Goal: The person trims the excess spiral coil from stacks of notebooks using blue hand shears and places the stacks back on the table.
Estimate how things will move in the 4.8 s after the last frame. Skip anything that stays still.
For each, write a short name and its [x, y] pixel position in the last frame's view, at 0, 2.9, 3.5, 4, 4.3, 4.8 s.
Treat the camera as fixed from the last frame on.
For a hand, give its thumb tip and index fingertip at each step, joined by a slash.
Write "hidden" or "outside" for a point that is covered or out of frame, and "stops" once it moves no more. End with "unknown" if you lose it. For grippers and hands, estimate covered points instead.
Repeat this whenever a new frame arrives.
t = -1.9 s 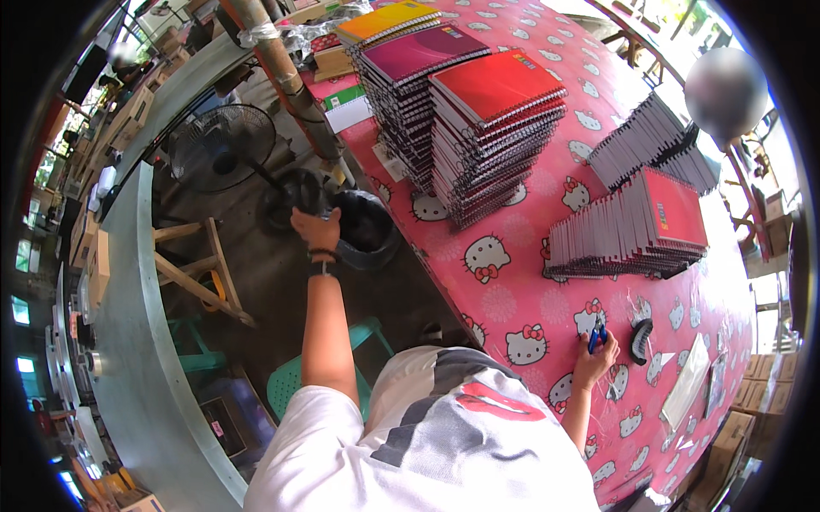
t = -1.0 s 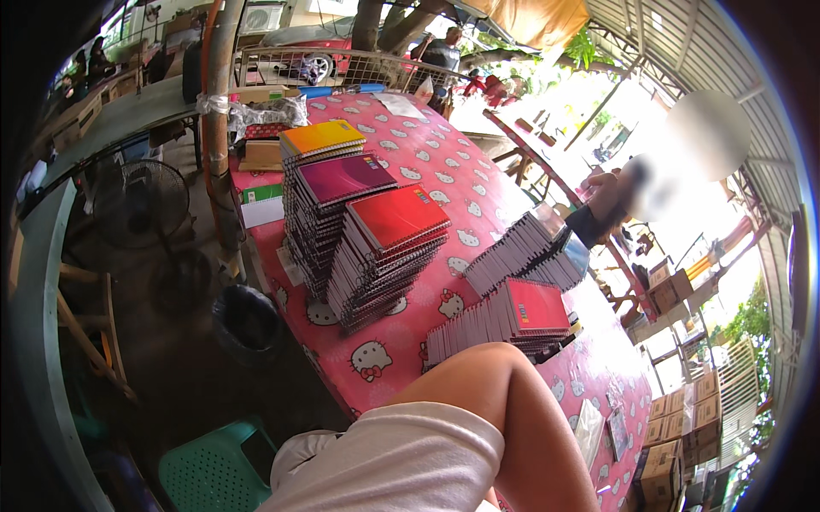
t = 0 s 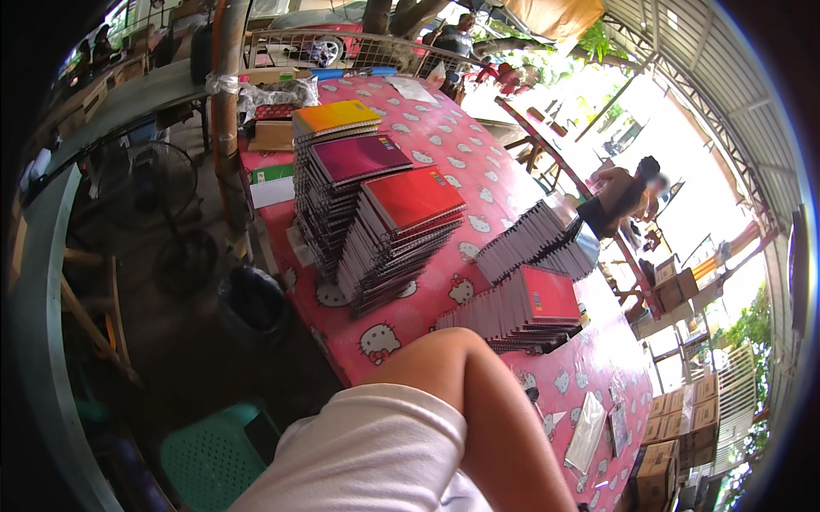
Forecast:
blue hand shears: [486, 408] [486, 408] [478, 408] [489, 403] [487, 369] [483, 367]
right hand: [474, 408]/[494, 402] [644, 419]/[639, 414] [447, 415]/[488, 396] [465, 418]/[469, 405] [461, 386]/[484, 369] [460, 388]/[480, 370]

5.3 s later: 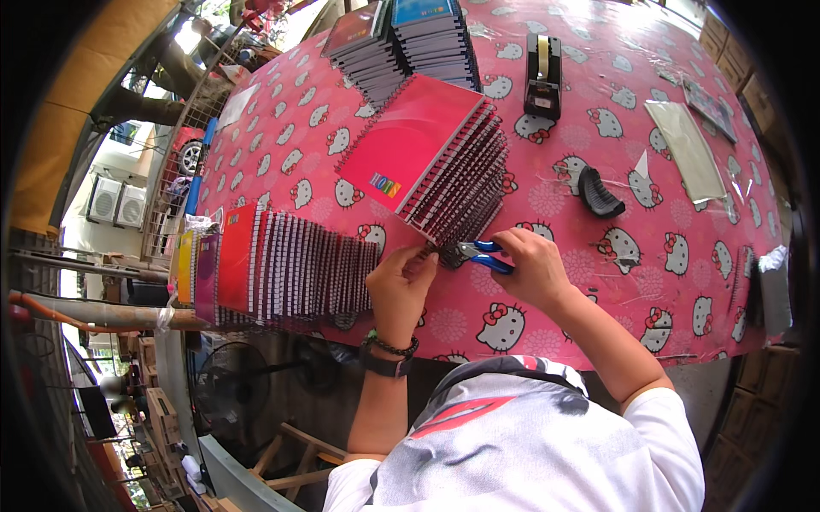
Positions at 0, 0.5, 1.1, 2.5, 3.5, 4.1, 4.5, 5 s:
left hand: [434, 257]/[424, 248] [434, 255]/[425, 247] [440, 253]/[430, 248] [444, 256]/[435, 248] [451, 260]/[439, 251] stops

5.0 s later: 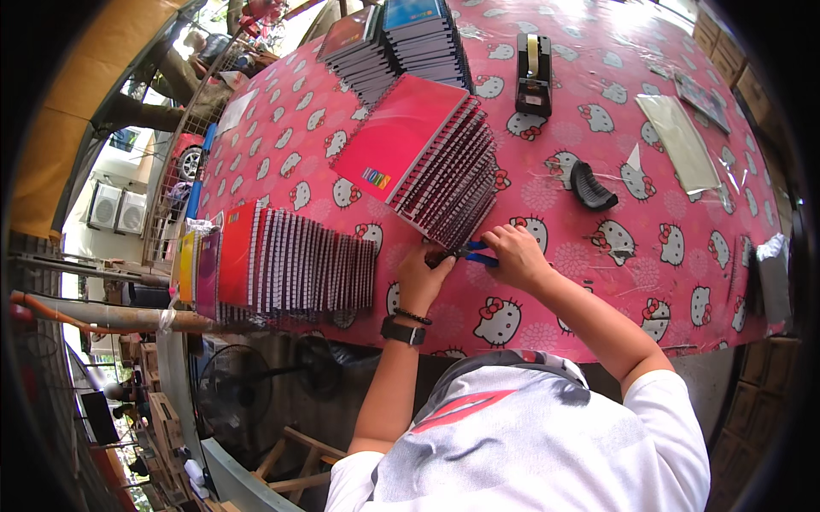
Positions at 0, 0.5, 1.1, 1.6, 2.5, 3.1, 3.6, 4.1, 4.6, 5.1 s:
blue hand shears: [474, 252] [472, 252] [474, 252] [478, 251] [479, 249] [478, 249] [547, 261] [558, 274] [542, 264] [519, 287]
left hand: [448, 260]/[437, 252] [445, 262]/[436, 253] [449, 261]/[440, 254] [450, 259]/[441, 252] [454, 259]/[442, 250] [455, 258]/[442, 251] [507, 353]/[505, 341] [419, 346]/[409, 341] [314, 356]/[310, 358] [368, 364]/[377, 344]
right hand: [488, 264]/[486, 242] [489, 263]/[488, 242] [491, 262]/[489, 243] [495, 261]/[494, 239] [493, 257]/[495, 243] [492, 256]/[494, 242] [548, 276]/[551, 256] [552, 287]/[552, 266] [534, 277]/[533, 257] [520, 303]/[514, 276]

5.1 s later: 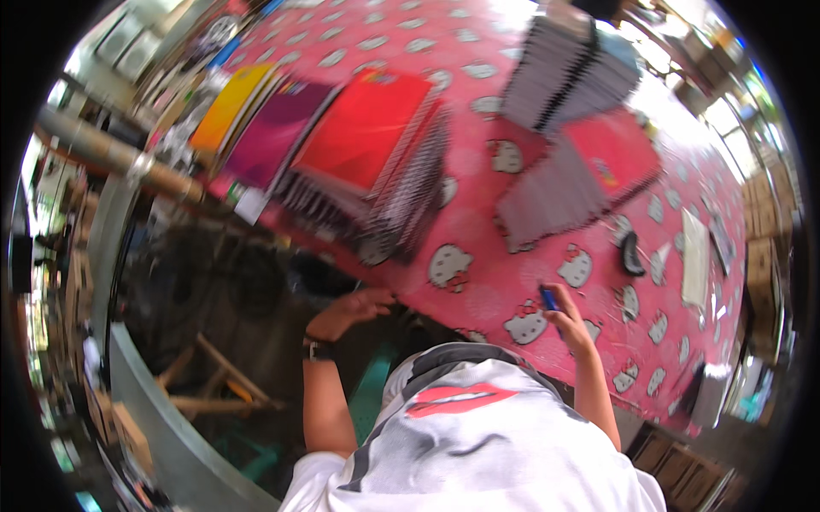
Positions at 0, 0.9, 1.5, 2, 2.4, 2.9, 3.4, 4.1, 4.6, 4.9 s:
blue hand shears: [548, 300] [585, 240] [585, 244] [580, 247] [575, 245] [572, 261] [567, 250] [556, 253] [560, 254] [522, 282]
left hand: [370, 314]/[383, 294] [601, 187]/[593, 93] [598, 182]/[591, 90] [597, 182]/[590, 92] [595, 177]/[589, 91] [596, 181]/[590, 90] [588, 187]/[593, 87] [582, 187]/[593, 87] [585, 191]/[594, 88] [579, 192]/[586, 93]
right hand: [546, 314]/[546, 288] [579, 264]/[590, 225] [590, 267]/[583, 239] [571, 274]/[597, 229] [584, 267]/[567, 247] [580, 268]/[556, 264] [563, 271]/[575, 235] [562, 273]/[549, 253] [554, 272]/[567, 234] [542, 281]/[515, 274]

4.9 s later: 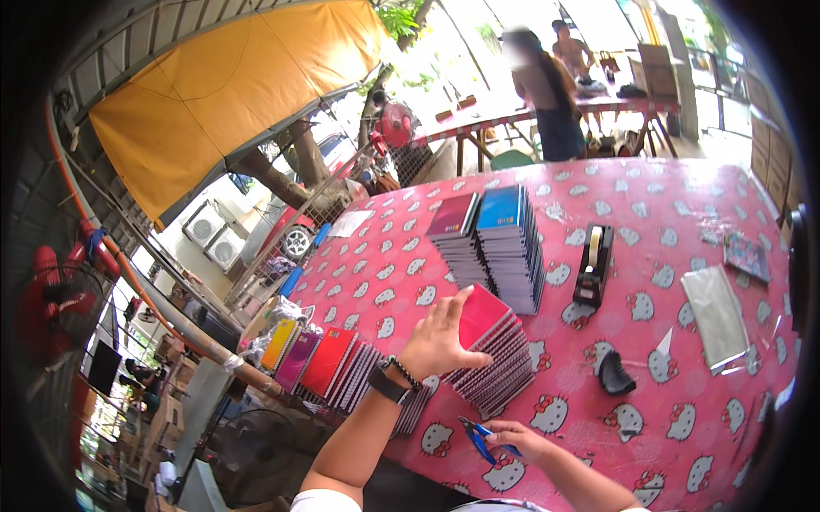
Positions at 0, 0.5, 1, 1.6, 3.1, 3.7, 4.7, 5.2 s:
blue hand shears: [479, 438] [563, 429] [561, 426] [558, 427] [487, 415] [490, 418] [495, 416] [479, 440]
left hand: [487, 361]/[467, 285] [499, 356]/[474, 275] [511, 348]/[484, 269] [517, 332]/[510, 289] [515, 334]/[506, 295] stops
right hand: [493, 434]/[477, 433] [578, 422]/[555, 417] [575, 420]/[551, 415] [576, 421]/[550, 416] [491, 430]/[486, 407] [490, 433]/[490, 408] [499, 431]/[495, 405] [491, 438]/[493, 420]

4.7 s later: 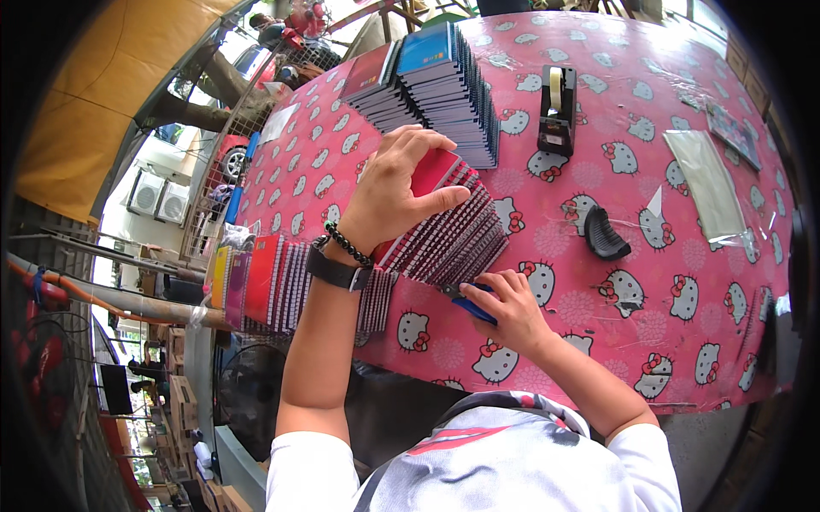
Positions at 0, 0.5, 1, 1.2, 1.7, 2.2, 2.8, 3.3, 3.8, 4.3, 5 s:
blue hand shears: [469, 301] [457, 331] [494, 330] [499, 321] [461, 301] [462, 300] [469, 301] [466, 299] [469, 305] [469, 298] [475, 312]
right hand: [478, 318]/[465, 287] [471, 326]/[468, 304] [496, 351]/[506, 308] [500, 339]/[498, 307] [461, 311]/[461, 279] [464, 309]/[463, 277] [469, 314]/[467, 282] [465, 315]/[463, 294] [463, 318]/[458, 300] [470, 311]/[468, 288] [465, 321]/[463, 300]

